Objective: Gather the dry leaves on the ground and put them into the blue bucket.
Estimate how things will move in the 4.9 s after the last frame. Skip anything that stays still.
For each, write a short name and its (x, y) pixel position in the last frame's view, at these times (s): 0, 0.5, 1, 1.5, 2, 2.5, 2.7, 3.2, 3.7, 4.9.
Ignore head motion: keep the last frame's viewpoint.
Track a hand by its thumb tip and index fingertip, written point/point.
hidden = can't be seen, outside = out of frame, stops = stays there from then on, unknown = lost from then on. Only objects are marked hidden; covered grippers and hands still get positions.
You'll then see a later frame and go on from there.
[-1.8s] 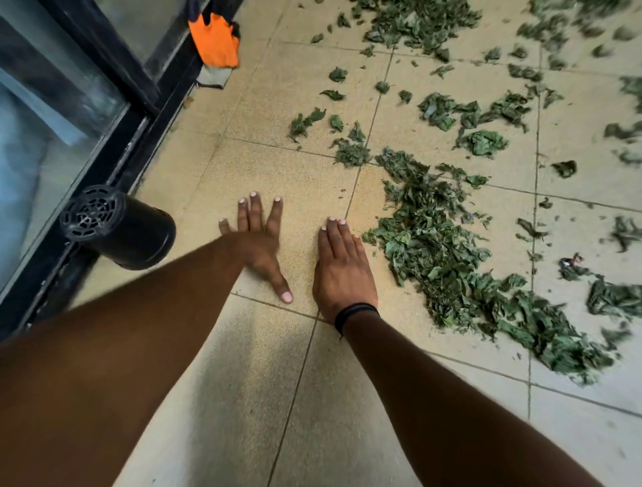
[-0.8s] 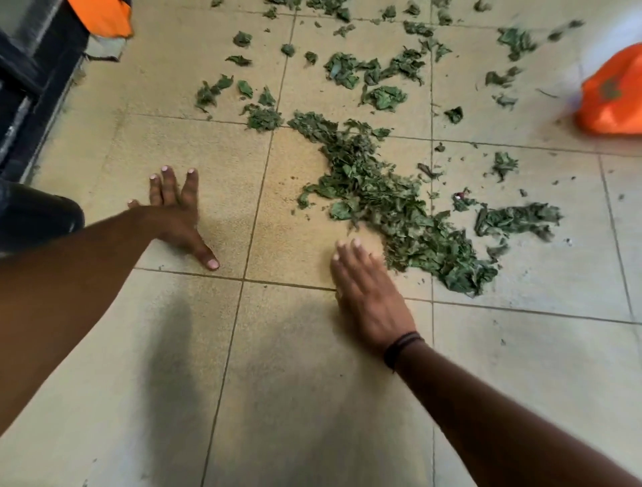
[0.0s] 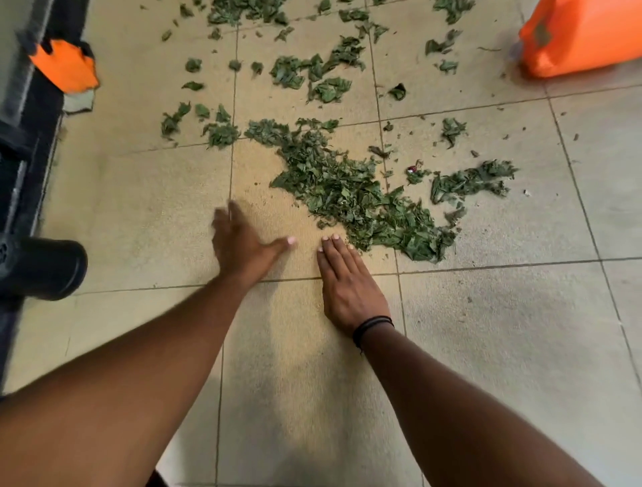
pile of dry green leaves: (351, 191) (353, 188) (345, 189) (345, 182) (359, 189) (363, 186) stops
left hand: (303, 254)/(244, 206) (294, 327)/(251, 226) (293, 329)/(251, 233) (295, 328)/(248, 226) (300, 330)/(255, 225) (301, 331)/(256, 226) (304, 330)/(256, 225) (372, 311)/(299, 228) (376, 309)/(302, 224) (378, 311)/(300, 223)
right hand: (330, 278)/(320, 242) (316, 243)/(316, 216) (242, 204)/(248, 181) (310, 242)/(308, 205) (360, 305)/(347, 264) (378, 325)/(362, 285) (403, 291)/(393, 255) (408, 290)/(398, 263) (420, 266)/(419, 242) (478, 241)/(537, 210)

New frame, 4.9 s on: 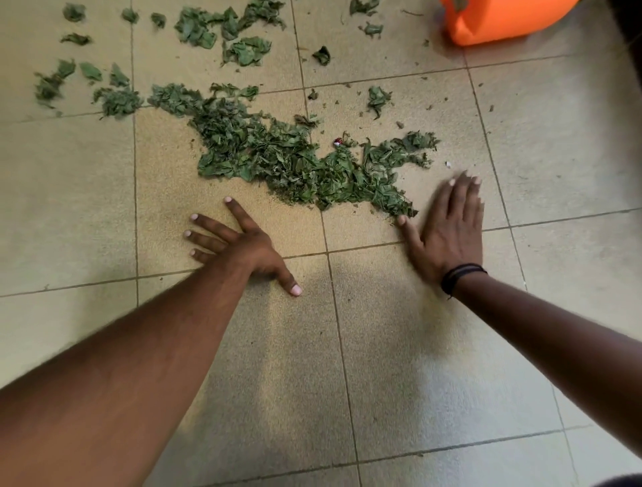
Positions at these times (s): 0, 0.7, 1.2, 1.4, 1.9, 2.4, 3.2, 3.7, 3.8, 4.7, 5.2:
pile of dry green leaves: (291, 161) (286, 159) (283, 158) (284, 156) (283, 157) (282, 155) (283, 154) (277, 148) stops
right hand: (402, 215)/(455, 181) (375, 176)/(407, 143) (377, 151)/(401, 121) (372, 137)/(395, 104) (380, 123)/(401, 90) (372, 135)/(382, 104) (364, 231)/(400, 168) (323, 197)/(363, 139) (334, 216)/(366, 159) (343, 261)/(349, 230) (316, 276)/(317, 254)

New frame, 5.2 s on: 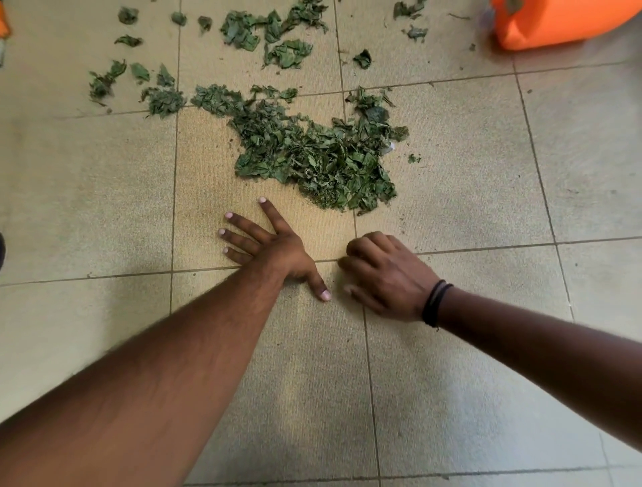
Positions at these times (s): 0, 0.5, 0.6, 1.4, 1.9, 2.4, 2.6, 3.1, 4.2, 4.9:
pile of dry green leaves: (316, 153) (317, 152) (316, 153) (308, 152) (305, 156) (303, 156) (295, 150) (304, 152) (298, 147) (265, 121)
left hand: (335, 296)/(254, 206) (334, 297)/(255, 207) (335, 297)/(255, 206) (335, 297)/(254, 207) (335, 299)/(254, 206) (333, 298)/(254, 205) (331, 297)/(253, 205) (334, 297)/(252, 207) (267, 273)/(196, 184) (266, 272)/(195, 183)
right hand: (347, 282)/(348, 259) (396, 207)/(429, 171) (390, 215)/(436, 173) (367, 167)/(379, 147) (344, 121)/(357, 93) (321, 87)/(328, 73) (341, 121)/(366, 84) (366, 176)/(413, 146) (347, 176)/(399, 166) (321, 176)/(364, 172)

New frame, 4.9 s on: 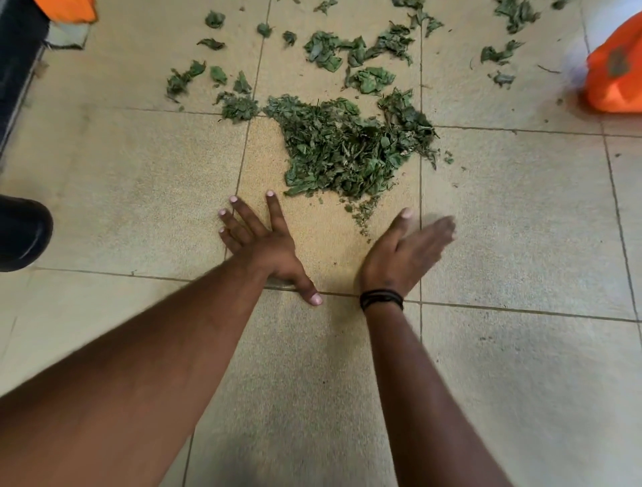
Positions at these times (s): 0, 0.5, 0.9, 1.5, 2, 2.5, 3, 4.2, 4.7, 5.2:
pile of dry green leaves: (349, 146) (347, 137) (350, 138) (352, 136) (352, 136) (354, 134) (346, 133) (331, 130) stops
right hand: (401, 211)/(441, 212) (338, 135)/(370, 127) (313, 188)/(291, 209) (378, 213)/(346, 226) (389, 219)/(420, 216) (398, 172)/(451, 160) (411, 139)/(455, 133) (363, 193)/(352, 198) (342, 163)/(336, 171) (333, 164)/(409, 146)

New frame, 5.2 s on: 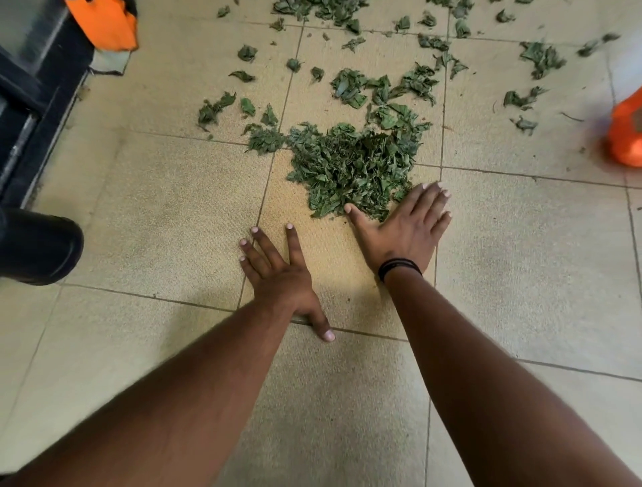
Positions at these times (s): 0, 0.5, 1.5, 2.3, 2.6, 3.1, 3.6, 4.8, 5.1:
pile of dry green leaves: (353, 166) (355, 164) (355, 164) (355, 164) (363, 161) (388, 164) (389, 163) (396, 166) (396, 166)
left hand: (337, 337)/(276, 228) (340, 331)/(276, 226) (249, 187)/(202, 169) (222, 195)/(201, 187) (239, 194)/(203, 168) (242, 195)/(202, 169) (242, 192)/(202, 168) (237, 171)/(206, 150) (220, 86)/(197, 71)
right hand: (354, 203)/(428, 188) (350, 199)/(426, 186) (352, 204)/(425, 187) (168, 144)/(182, 118) (253, 117)/(279, 109) (296, 144)/(319, 133) (289, 165)/(304, 149) (258, 149)/(270, 122) (259, 157)/(269, 129)

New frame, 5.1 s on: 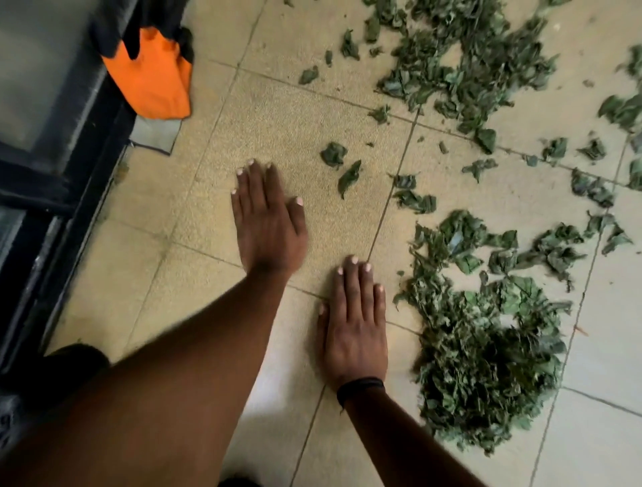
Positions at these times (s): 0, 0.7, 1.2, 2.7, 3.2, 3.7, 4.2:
left hand: (292, 200)/(265, 169) (297, 205)/(265, 169) (293, 204)/(262, 169) (319, 251)/(289, 217) (354, 334)/(323, 291) (370, 343)/(324, 289) (394, 451)/(347, 338)
right hand: (328, 306)/(345, 269) (346, 153)/(384, 140) (266, 103)/(282, 68) (347, 362)/(362, 322) (399, 457)/(391, 410) (395, 454)/(398, 416) (402, 464)/(397, 422)

